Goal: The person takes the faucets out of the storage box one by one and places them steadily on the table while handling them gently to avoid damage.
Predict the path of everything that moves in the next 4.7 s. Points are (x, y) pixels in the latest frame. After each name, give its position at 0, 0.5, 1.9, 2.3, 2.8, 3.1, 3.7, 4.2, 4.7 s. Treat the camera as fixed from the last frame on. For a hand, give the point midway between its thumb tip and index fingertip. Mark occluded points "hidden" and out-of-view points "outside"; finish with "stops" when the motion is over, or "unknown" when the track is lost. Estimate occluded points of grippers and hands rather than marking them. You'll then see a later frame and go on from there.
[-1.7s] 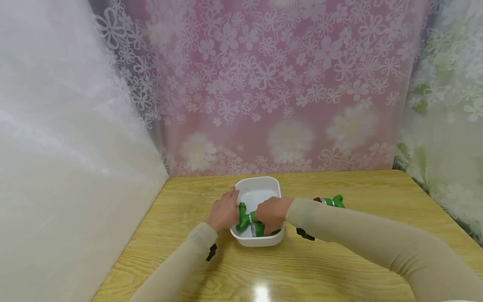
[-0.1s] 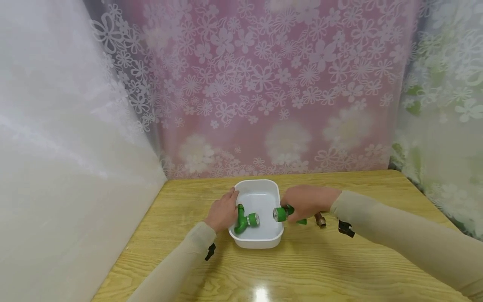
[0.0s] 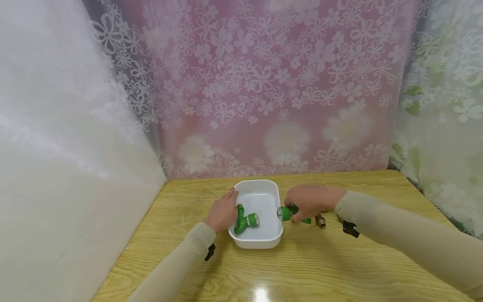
green faucet: (293, 212) (311, 207) (353, 195) (356, 195) (354, 196) (354, 198) (355, 203) stops
right hand: (297, 218) (317, 209) (357, 198) (361, 198) (353, 197) (357, 196) (357, 199) stops

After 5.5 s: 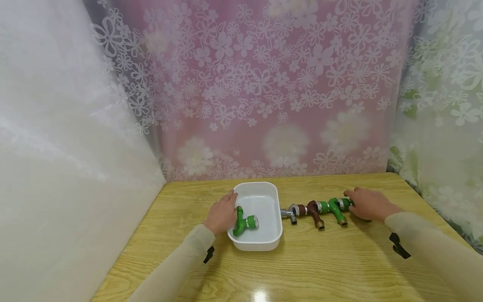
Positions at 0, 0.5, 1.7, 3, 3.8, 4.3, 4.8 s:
green faucet: (242, 223) (242, 223) (242, 223) (247, 226) (251, 219) (258, 211) (270, 201)
right hand: (350, 201) (324, 197) (255, 219) (260, 232) (257, 221) (261, 210) (274, 200)

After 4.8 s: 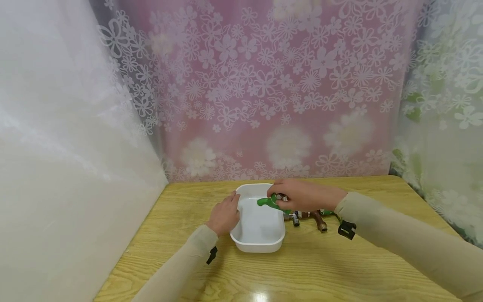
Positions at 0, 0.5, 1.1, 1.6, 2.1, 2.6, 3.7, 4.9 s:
green faucet: (273, 202) (302, 198) (336, 191) (358, 189) (371, 188) (372, 197) (372, 206) (372, 205)
right hand: (277, 201) (304, 198) (337, 194) (356, 191) (370, 193) (373, 199) (375, 204) (375, 207)

